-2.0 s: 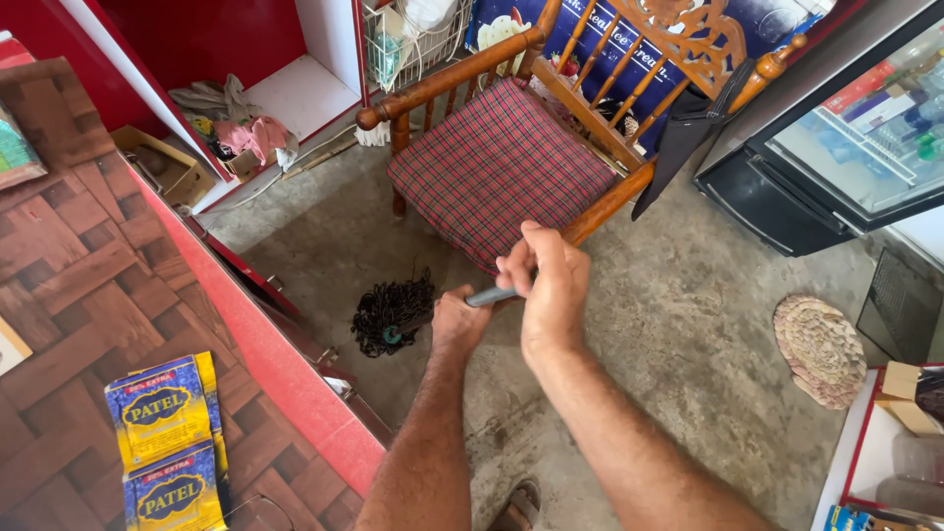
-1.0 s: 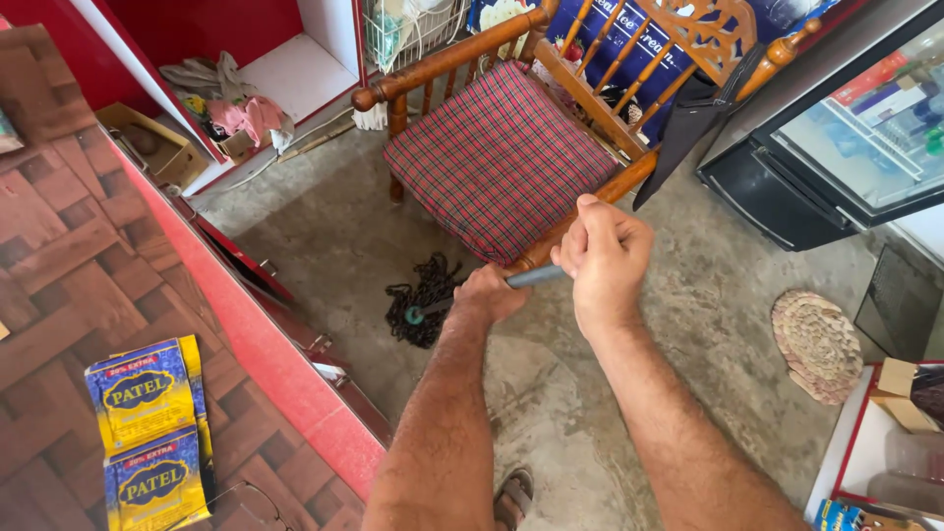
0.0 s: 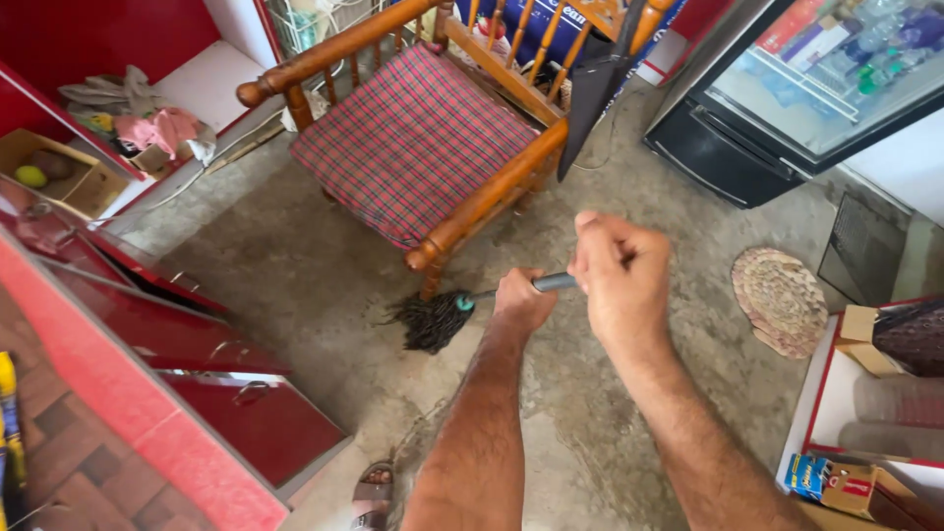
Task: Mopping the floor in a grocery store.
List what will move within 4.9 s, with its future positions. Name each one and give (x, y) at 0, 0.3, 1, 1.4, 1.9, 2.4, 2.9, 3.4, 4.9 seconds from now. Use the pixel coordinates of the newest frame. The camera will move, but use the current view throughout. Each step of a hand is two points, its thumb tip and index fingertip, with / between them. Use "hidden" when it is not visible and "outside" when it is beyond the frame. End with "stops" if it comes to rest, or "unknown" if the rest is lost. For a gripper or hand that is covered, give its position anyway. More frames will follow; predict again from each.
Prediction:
black string mop with grey handle: (469, 301) (533, 292) (516, 278) (495, 274) (527, 266) (584, 249) (575, 254) (546, 249) (607, 268)
left hand: (552, 282)/(547, 281) (600, 306)/(593, 304) (571, 282)/(567, 262) (564, 262)/(558, 248) (568, 257)/(561, 250) (587, 292)/(575, 289) (597, 313)/(584, 314) (562, 293)/(554, 289) (618, 301)/(608, 309)
right hand: (589, 216)/(588, 266) (671, 251)/(662, 294) (609, 255)/(612, 253) (576, 230)/(576, 232) (616, 247)/(615, 254) (666, 315)/(663, 319) (653, 345)/(649, 339) (617, 331)/(607, 312) (694, 344)/(672, 324)

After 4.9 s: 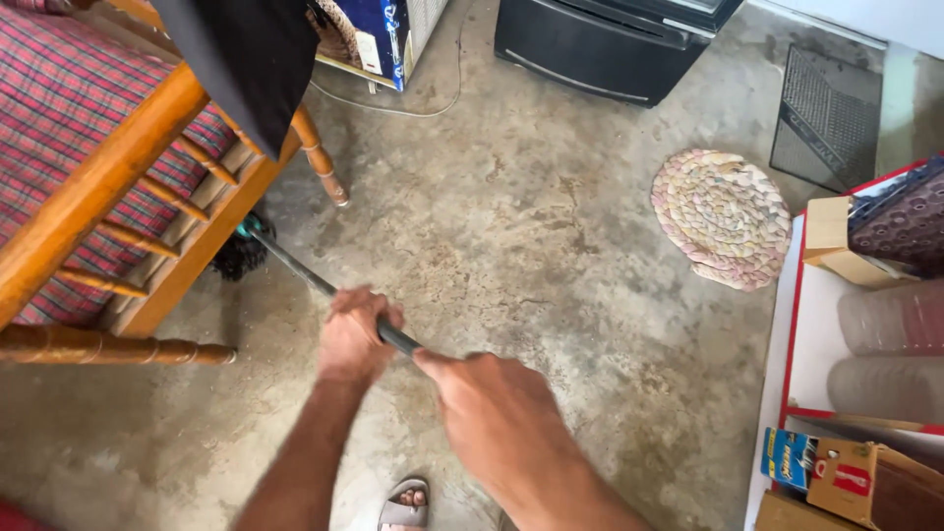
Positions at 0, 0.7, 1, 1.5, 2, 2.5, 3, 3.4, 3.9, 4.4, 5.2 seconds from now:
black string mop with grey handle: (304, 273) (326, 256) (324, 260) (322, 231) (310, 201) (308, 209) (348, 250) (319, 250) (346, 255) (249, 154) outside
left hand: (395, 309)/(385, 326) (338, 254)/(321, 241) (338, 258)/(321, 256) (376, 257)/(372, 280) (354, 226)/(343, 232) (355, 228)/(344, 234) (355, 224)/(353, 238) (322, 254)/(312, 240) (361, 248)/(350, 244) (342, 193)/(321, 221) outside
right hand: (453, 387)/(424, 350) (377, 308)/(357, 278) (364, 305)/(345, 272) (419, 334)/(403, 303) (391, 243)/(373, 231) (400, 258)/(377, 244) (396, 302)/(376, 265) (356, 283)/(342, 256) (395, 303)/(383, 277) (349, 194)/(365, 191) unknown

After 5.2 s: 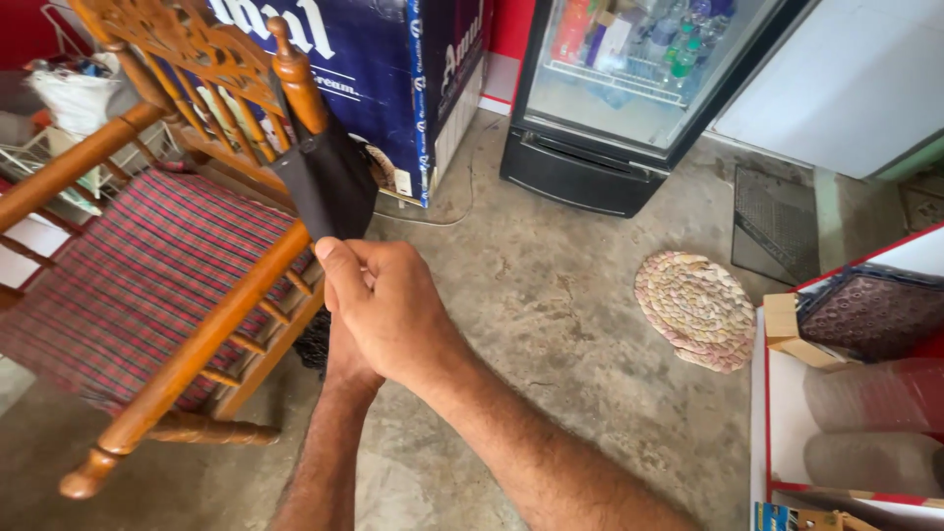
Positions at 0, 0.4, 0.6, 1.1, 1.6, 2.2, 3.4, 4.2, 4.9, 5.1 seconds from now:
black string mop with grey handle: (314, 344) (252, 357) (222, 361) (217, 375) (173, 391) (196, 400) (182, 428) (158, 442) stops
left hand: (417, 289)/(401, 274) (367, 286)/(355, 269) (328, 290)/(337, 279) (355, 332)/(346, 322) (288, 347)/(318, 340) (334, 372)/(339, 356) (272, 365)/(308, 344) (283, 375)/(305, 356) (283, 364)/(308, 352) (278, 359)/(305, 345)
right hand: (326, 241)/(342, 298) (250, 214)/(276, 277) (201, 237)/(228, 302) (218, 288)/(244, 353) (107, 345)/(146, 407) (105, 350)/(141, 409) (132, 439)/(146, 438) (72, 466)/(84, 462) (74, 454)/(102, 433) (73, 444)/(102, 427)

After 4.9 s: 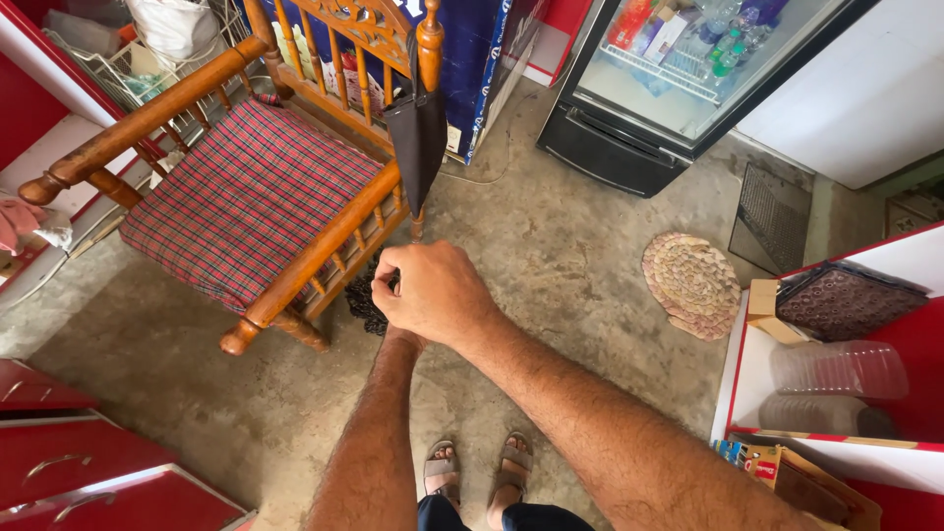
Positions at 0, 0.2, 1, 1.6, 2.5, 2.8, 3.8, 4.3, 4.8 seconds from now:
black string mop with grey handle: (364, 302) (365, 304) (366, 298) (378, 302) (395, 296) (379, 295) (376, 289) (362, 302) (353, 308)
left hand: (416, 271)/(431, 265) (418, 265)/(434, 259) (422, 260)/(433, 247) (447, 258)/(441, 229) (483, 262)/(470, 254) (460, 234)/(451, 250) (448, 252)/(443, 257) (448, 276)/(426, 255) (442, 292)/(430, 268)
right hand: (377, 289)/(385, 281) (376, 283)/(385, 277) (378, 266)/(388, 261) (387, 248)/(396, 250) (428, 222)/(432, 225) (443, 193)/(443, 228) (415, 211)/(427, 254) (382, 268)/(395, 271) (367, 284)/(378, 280)

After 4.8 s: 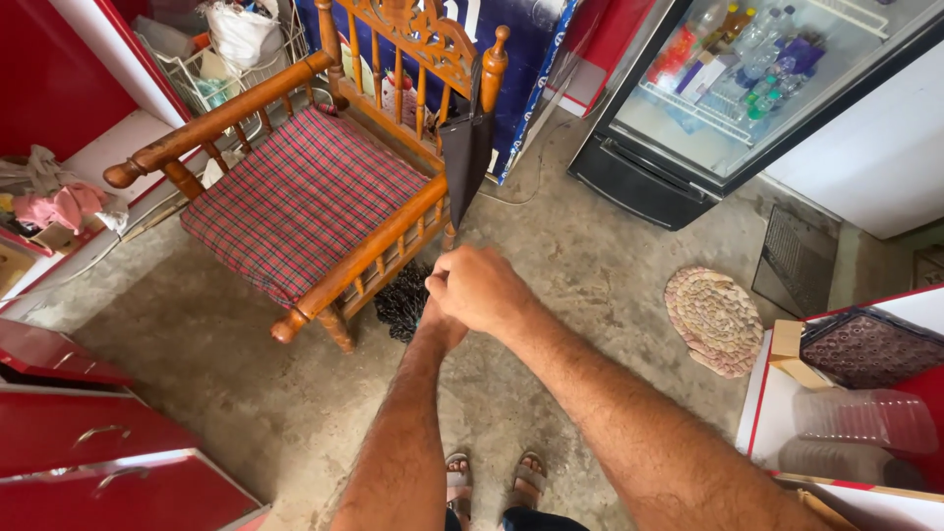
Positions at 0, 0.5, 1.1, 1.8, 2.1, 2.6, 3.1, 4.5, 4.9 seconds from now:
black string mop with grey handle: (404, 307) (409, 309) (420, 301) (423, 301) (418, 302) (415, 303) (417, 327) (437, 248) (437, 233)
left hand: (484, 300)/(472, 277) (487, 296)/(475, 274) (476, 298)/(479, 286) (463, 285)/(475, 276) (465, 286)/(475, 281) (492, 297)/(476, 299) (495, 298)/(486, 301) (473, 274)/(470, 275) (480, 259)/(469, 261)
right hand: (430, 283)/(438, 280) (437, 291)/(444, 290) (447, 291)/(454, 290) (454, 287)/(459, 286) (442, 286)/(451, 288) (472, 262)/(461, 286) (523, 234)/(515, 253) (486, 273)/(499, 295) (478, 274)/(482, 287)

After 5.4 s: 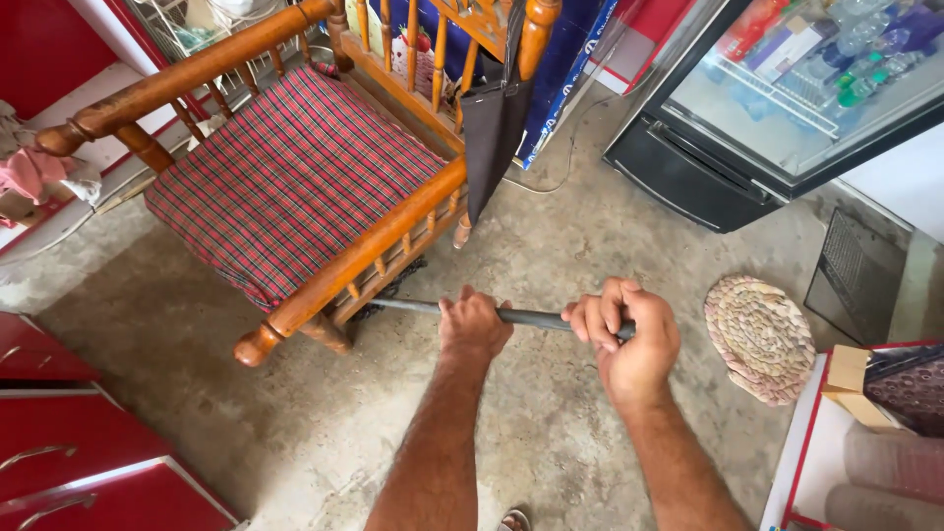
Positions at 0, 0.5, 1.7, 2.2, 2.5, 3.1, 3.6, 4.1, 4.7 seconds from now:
black string mop with grey handle: (428, 307) (526, 321) (336, 443) (334, 459) (351, 453) (315, 418) (304, 391) (288, 382) (272, 371)
left hand: (511, 307)/(488, 318) (609, 321)/(593, 322) (469, 405)/(461, 389) (476, 465)/(471, 427) (479, 449)/(478, 435) (454, 433)/(448, 425) (442, 431)/(441, 416) (401, 419)/(426, 381) (390, 415)/(406, 393)
right hand: (634, 287)/(623, 329) (708, 329)/(691, 379) (442, 452)/(456, 479) (388, 522)/outside (382, 523)/outside (337, 476)/(365, 492) (321, 452)/(347, 462) (228, 437)/(258, 448) (215, 404)/(217, 446)

